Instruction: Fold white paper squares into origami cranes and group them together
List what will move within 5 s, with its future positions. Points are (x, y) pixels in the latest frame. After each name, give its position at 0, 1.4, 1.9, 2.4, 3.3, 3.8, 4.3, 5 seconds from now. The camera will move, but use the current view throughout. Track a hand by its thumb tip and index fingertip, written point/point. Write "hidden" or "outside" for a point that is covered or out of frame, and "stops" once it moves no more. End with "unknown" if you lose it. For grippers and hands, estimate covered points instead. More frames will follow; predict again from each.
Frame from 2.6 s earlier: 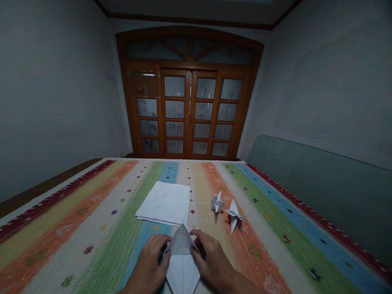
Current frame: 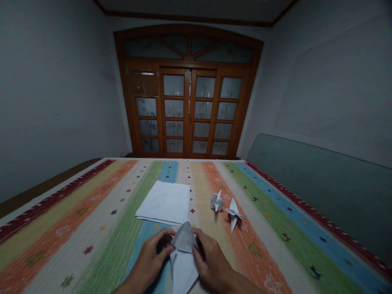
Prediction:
left hand: (174, 248)/(177, 239) (178, 252)/(180, 244) (178, 246)/(177, 252) (176, 250)/(178, 246) (173, 260)/(182, 244) (179, 253)/(180, 247) (181, 251)/(180, 251) (183, 251)/(180, 253)
right hand: (194, 250)/(186, 233) (193, 253)/(186, 235) (194, 254)/(186, 235) (194, 254)/(186, 234) (191, 249)/(186, 234) (199, 270)/(187, 247) (192, 267)/(186, 236) (189, 265)/(184, 241)

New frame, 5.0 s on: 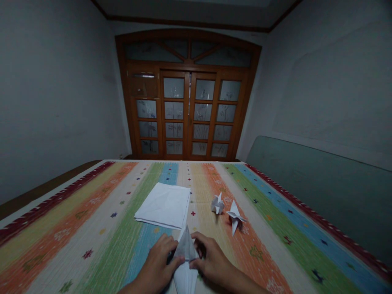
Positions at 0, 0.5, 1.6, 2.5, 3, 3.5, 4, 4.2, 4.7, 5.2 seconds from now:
left hand: (184, 255)/(180, 257) (183, 257)/(181, 256) (179, 261)/(182, 264) (171, 275)/(178, 278) (176, 278)/(183, 277) (176, 279)/(184, 277) (175, 275)/(181, 275) (174, 268)/(184, 271) (169, 258)/(176, 261) (171, 259)/(180, 264)
right hand: (190, 269)/(185, 244) (193, 261)/(190, 255) (197, 261)/(191, 261) (197, 291)/(187, 274) (195, 291)/(188, 280) (194, 291)/(186, 279) (192, 287)/(187, 278) (192, 279)/(187, 274) (196, 272)/(187, 265) (195, 261)/(190, 265)

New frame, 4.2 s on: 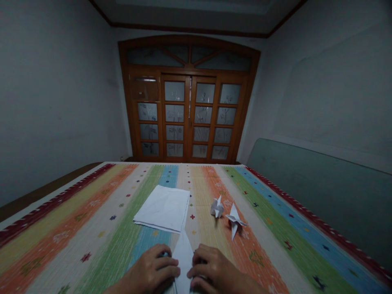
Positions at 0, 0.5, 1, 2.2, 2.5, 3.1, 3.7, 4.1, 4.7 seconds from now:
partly folded white origami paper: (183, 265) (183, 263) (183, 265) (182, 266) (183, 266) (182, 260) (181, 263) (185, 271) (184, 255)
left hand: (173, 273)/(182, 276) (168, 262)/(175, 265) (170, 264)/(179, 269) (171, 265)/(175, 249) (171, 268)/(176, 251) (179, 256)/(177, 245) (174, 255)/(174, 261) (169, 268)/(175, 268) (169, 266)/(177, 262)
right hand: (190, 285)/(186, 279) (195, 277)/(186, 269) (194, 266)/(189, 270) (195, 268)/(188, 248) (196, 268)/(188, 244) (188, 256)/(188, 257) (190, 254)/(190, 259) (193, 260)/(191, 262) (199, 238)/(197, 235)

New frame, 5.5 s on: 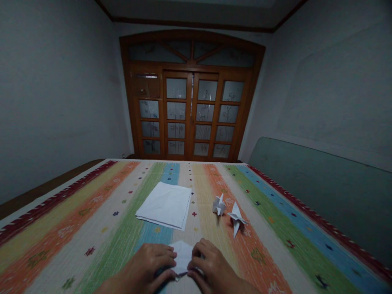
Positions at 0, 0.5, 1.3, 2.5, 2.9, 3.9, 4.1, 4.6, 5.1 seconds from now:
left hand: (173, 274)/(178, 269) (171, 260)/(179, 262) (167, 265)/(173, 266) (157, 267)/(176, 245) (171, 254)/(177, 248) (171, 257)/(176, 261) (171, 257)/(177, 262) (169, 260)/(176, 262) (165, 261)/(172, 265)
right hand: (190, 273)/(188, 271) (192, 270)/(189, 267) (191, 266)/(191, 263) (187, 264)/(186, 262) (191, 265)/(183, 247) (193, 253)/(186, 251) (194, 253)/(184, 251) (191, 264)/(185, 260) (189, 255)/(186, 262)

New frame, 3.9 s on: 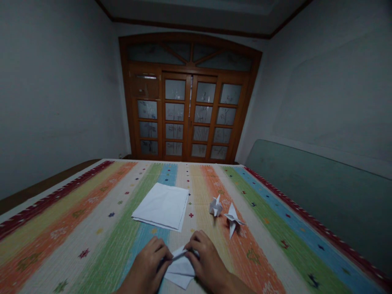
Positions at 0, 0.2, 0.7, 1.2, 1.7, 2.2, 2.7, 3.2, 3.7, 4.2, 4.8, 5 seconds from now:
partly folded white origami paper: (179, 266) (180, 268) (177, 266) (176, 267) (178, 268) (180, 270) (180, 273) (179, 274) (178, 274) (179, 272) (177, 274) (176, 274)
left hand: (167, 259)/(172, 263) (167, 259)/(173, 263) (165, 262)/(172, 263) (161, 262)/(168, 266) (164, 259)/(173, 257) (169, 260)/(170, 262) (174, 258)/(173, 262) (172, 261)/(173, 265) (168, 263)/(172, 266) (163, 264)/(169, 272) (155, 268)/(160, 274) (153, 268)/(160, 274)
right hand: (190, 254)/(183, 253) (190, 255)/(180, 252) (187, 265)/(181, 261) (185, 257)/(183, 264) (190, 258)/(182, 260) (189, 255)/(182, 252) (186, 256)/(183, 256) (186, 258)/(180, 258) (187, 260)/(180, 263) (190, 266)/(181, 265) (192, 273)/(181, 273) (193, 278)/(182, 276)

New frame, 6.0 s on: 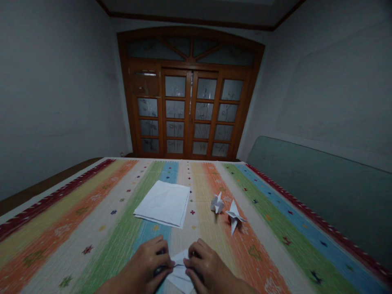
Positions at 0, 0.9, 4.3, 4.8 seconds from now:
partly folded white origami paper: (180, 270) (176, 270) (182, 259) (183, 258)
left hand: (168, 265)/(174, 270) (159, 265)/(162, 270) unknown
right hand: (188, 272)/(183, 269) (182, 274)/(175, 264) (183, 266)/(190, 270) (184, 270)/(191, 271)

